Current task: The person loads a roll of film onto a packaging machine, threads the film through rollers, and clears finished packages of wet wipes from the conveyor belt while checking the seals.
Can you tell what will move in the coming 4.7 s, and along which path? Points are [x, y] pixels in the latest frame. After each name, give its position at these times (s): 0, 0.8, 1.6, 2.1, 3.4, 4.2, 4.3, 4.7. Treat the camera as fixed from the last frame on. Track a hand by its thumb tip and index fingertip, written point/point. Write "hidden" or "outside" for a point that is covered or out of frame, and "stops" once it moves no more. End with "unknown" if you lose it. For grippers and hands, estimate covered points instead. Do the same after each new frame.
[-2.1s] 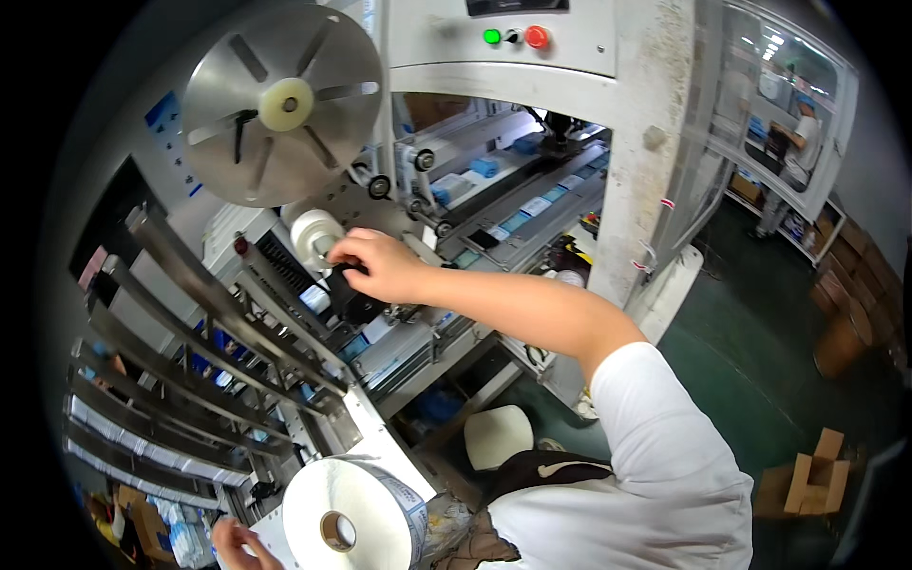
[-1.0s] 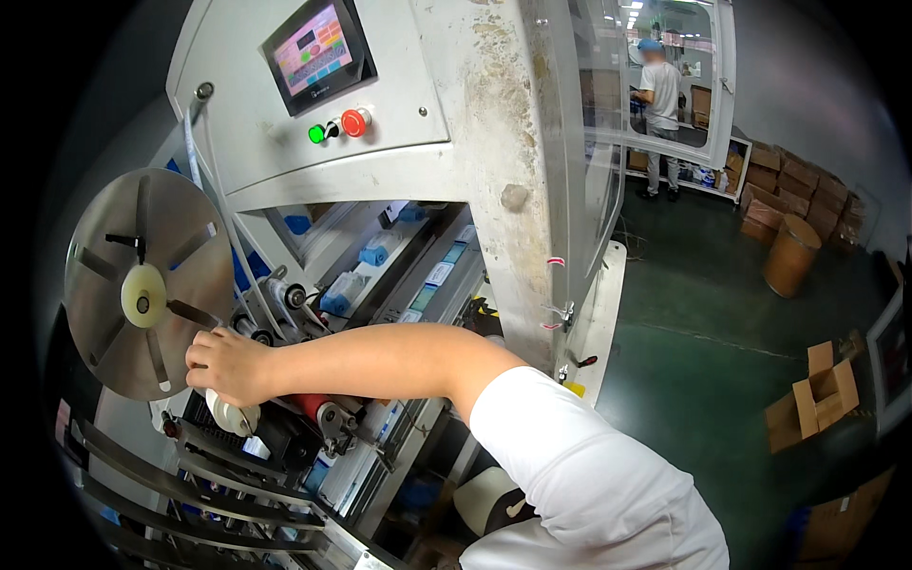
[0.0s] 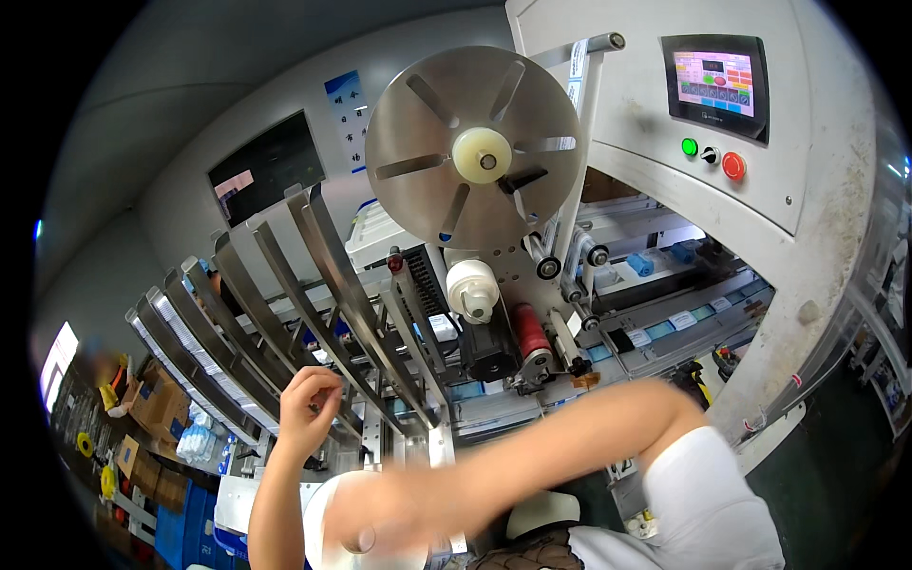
slotted metal reel disc with cream hub: [477, 151] [477, 151] [477, 151] [477, 151] [493, 148] [498, 148] [497, 147] [509, 139]
left hand: [335, 392]/[337, 386] [430, 396]/[434, 393] outside/[690, 567] [463, 378]/[467, 369] [436, 205]/[405, 196] [446, 219]/[433, 210] [445, 218]/[432, 210] [448, 211]/[435, 204]
right hand: [387, 551]/[346, 546] outside [503, 377]/[495, 370] [474, 229]/[466, 214] [554, 175]/[562, 146] [483, 200]/[501, 204] [480, 201]/[505, 210] [453, 145]/[433, 173]

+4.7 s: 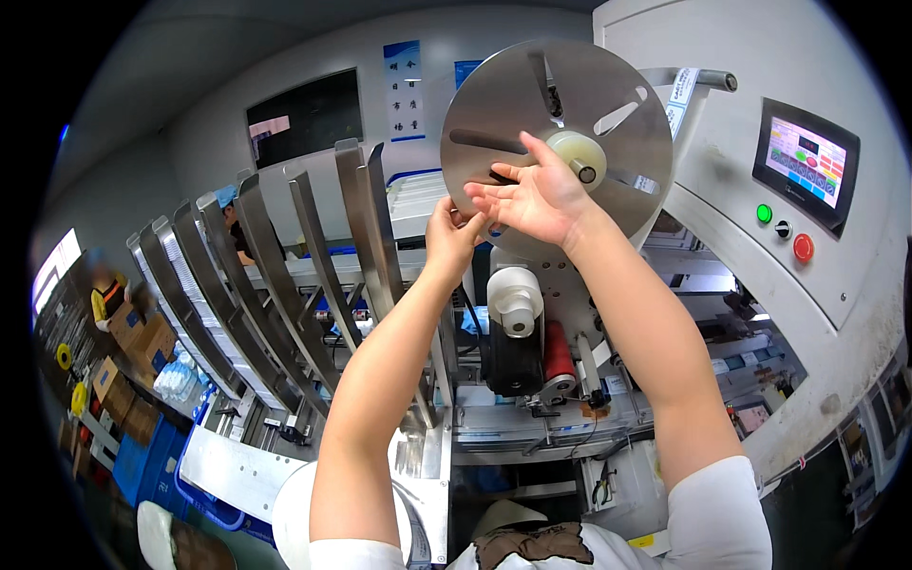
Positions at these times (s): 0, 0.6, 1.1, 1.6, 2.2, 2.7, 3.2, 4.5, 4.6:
slotted metal reel disc with cream hub: [561, 148] [575, 216] [185, 494] [219, 496] stops
large white roll of label film: [302, 520] [302, 520] [302, 520] [302, 520] [302, 520] [302, 520] hidden [350, 528] [348, 530]
used cardboard roll core: hidden hidden [555, 150] [555, 150] [555, 150] [520, 138] [508, 133] [408, 438] [408, 438]
printed label film strip: [680, 97] [680, 97] [680, 97] [680, 97] [684, 190] [672, 191] [658, 197] hidden hidden
left hand: [486, 211]/[472, 199] [416, 312]/[441, 282] [168, 544]/[173, 531] [173, 511]/[174, 516] [595, 192]/[608, 188] [588, 178]/[580, 177] [613, 166]/[593, 161] outside/[342, 562] outside/[344, 563]
right hand: [516, 142]/[485, 167] [686, 108]/[692, 73] [336, 356]/[324, 301] [605, 220]/[618, 201] [589, 204]/[595, 202] [595, 197]/[599, 197] [575, 225]/[583, 216] [386, 458]/[387, 465] [388, 460]/[389, 467]

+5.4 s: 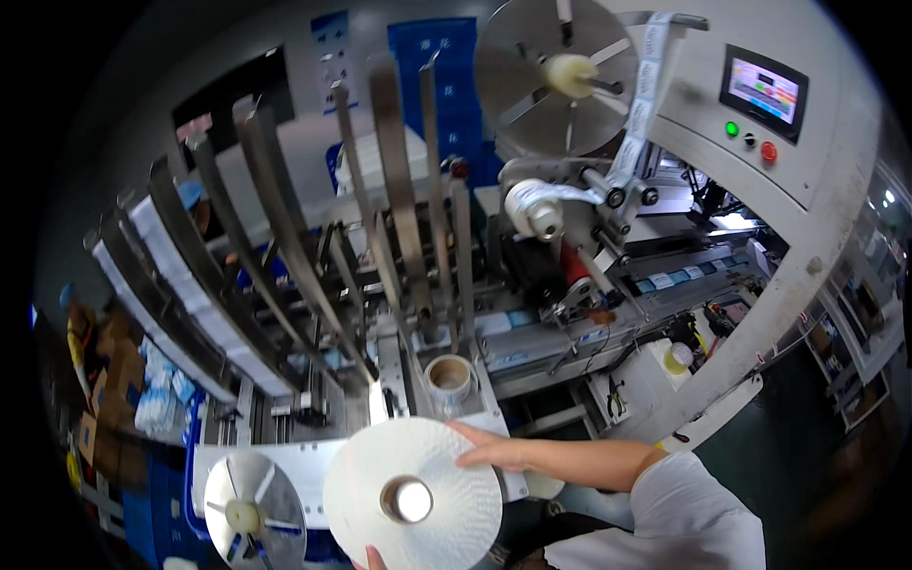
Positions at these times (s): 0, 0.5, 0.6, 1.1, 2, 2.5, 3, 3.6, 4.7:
large white roll of label film: [410, 499] [541, 222] [601, 134] [575, 82] [573, 82] [567, 82] [567, 83] [571, 84] [564, 90]
printed label film strip: [631, 150] [631, 150] [631, 150] [631, 150] [631, 150] [631, 150] [653, 126] [642, 163] hidden
left hand: [373, 547]/[363, 534] [425, 344]/[375, 295] [498, 170]/[433, 127] [519, 68]/[469, 44] [557, 86]/[488, 24] [553, 80]/[485, 21] [554, 74]/[496, 10] [560, 62]/outside outside/[265, 559]
right hand: [458, 464]/[443, 427] [673, 281]/[661, 203] [706, 219]/[696, 156] [652, 132]/[653, 97] [615, 110]/[644, 95] [594, 109]/[645, 102] [627, 144]/[627, 132] [631, 204]/[625, 181] [581, 107]/[595, 63]

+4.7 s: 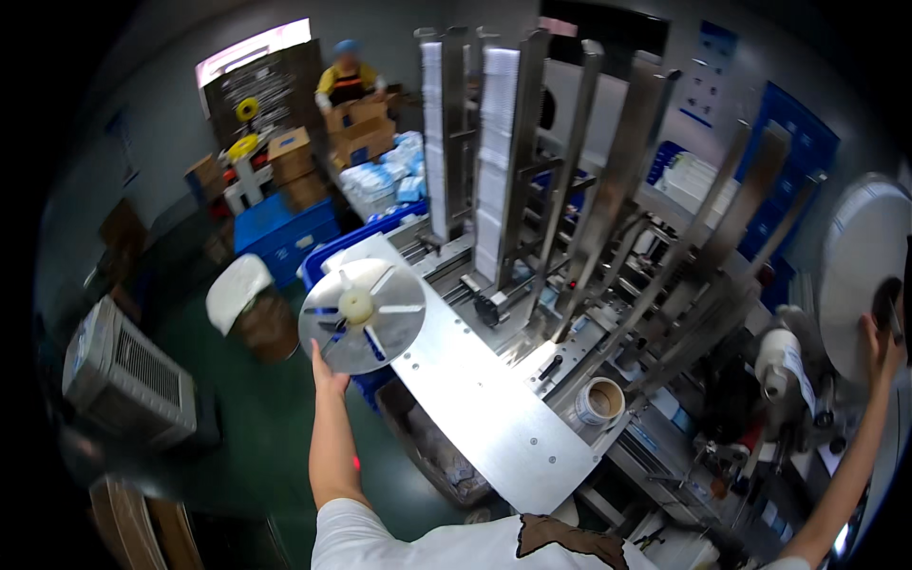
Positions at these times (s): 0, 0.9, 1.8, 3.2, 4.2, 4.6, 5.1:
slotted metal reel disc with cream hub: [362, 313] [885, 326] [889, 292] [881, 285] [881, 297] stops
left hand: [313, 341]/[327, 341] [782, 261]/[790, 265] [850, 304]/[899, 267] [834, 249]/[900, 212] [808, 319]/[803, 305] [811, 366]/[806, 369] [813, 362]/[808, 361]
right hand: [868, 314]/[900, 288] [838, 386]/[906, 368] [874, 334]/[909, 312] [818, 300]/[824, 295] [780, 381]/[792, 373] [766, 415]/[771, 409] [765, 417]/[772, 404]

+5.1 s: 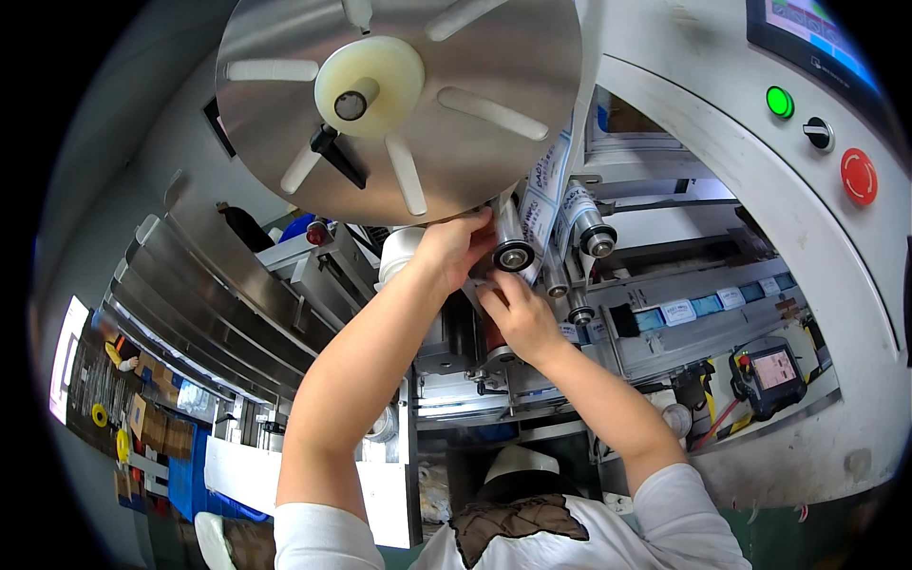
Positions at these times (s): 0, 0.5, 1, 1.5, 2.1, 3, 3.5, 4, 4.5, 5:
left hand: [488, 205]/[490, 207] [472, 217]/[469, 220] [470, 213]/[473, 221] [468, 214]/[471, 220] [468, 211]/[472, 225] [469, 215]/[470, 224] [474, 230]/[474, 200] [476, 201]/[473, 205] [472, 217]/[466, 209] [479, 213]/[464, 225]
right hand: [496, 306]/[486, 290] [475, 283]/[489, 247] [480, 283]/[492, 234] [511, 286]/[489, 220] [516, 303]/[489, 228] [489, 311]/[485, 225] [478, 322]/[483, 237] [478, 314]/[478, 257] [501, 334]/[520, 278] [516, 331]/[535, 276]

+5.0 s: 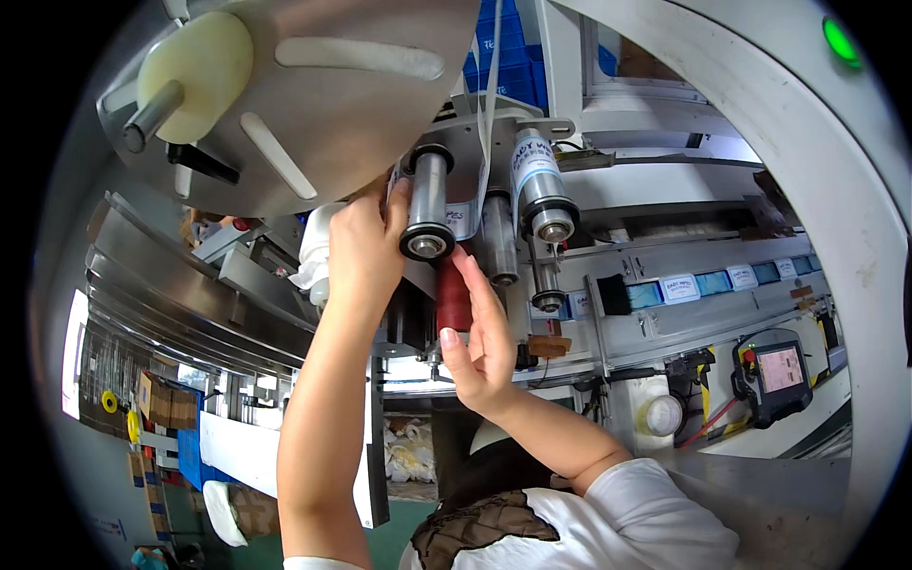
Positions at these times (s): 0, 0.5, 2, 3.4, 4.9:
slotted metal reel disc with cream hub: [264, 88] [264, 88] [318, 32] [311, 68] [311, 68]
used cardboard roll core: hidden hidden [284, 420] [326, 399] [339, 398]
printed label film strip: [477, 185] [479, 164] [415, 174] stops
left hand: [402, 182]/[392, 196] [406, 173]/[403, 171] [151, 125]/[190, 120] [311, 421]/[310, 411] [264, 443]/[253, 461]
right hand: [446, 331]/[471, 261] [461, 337]/[483, 269] [564, 362]/[581, 308] [528, 367]/[532, 343] [531, 344]/[522, 348]

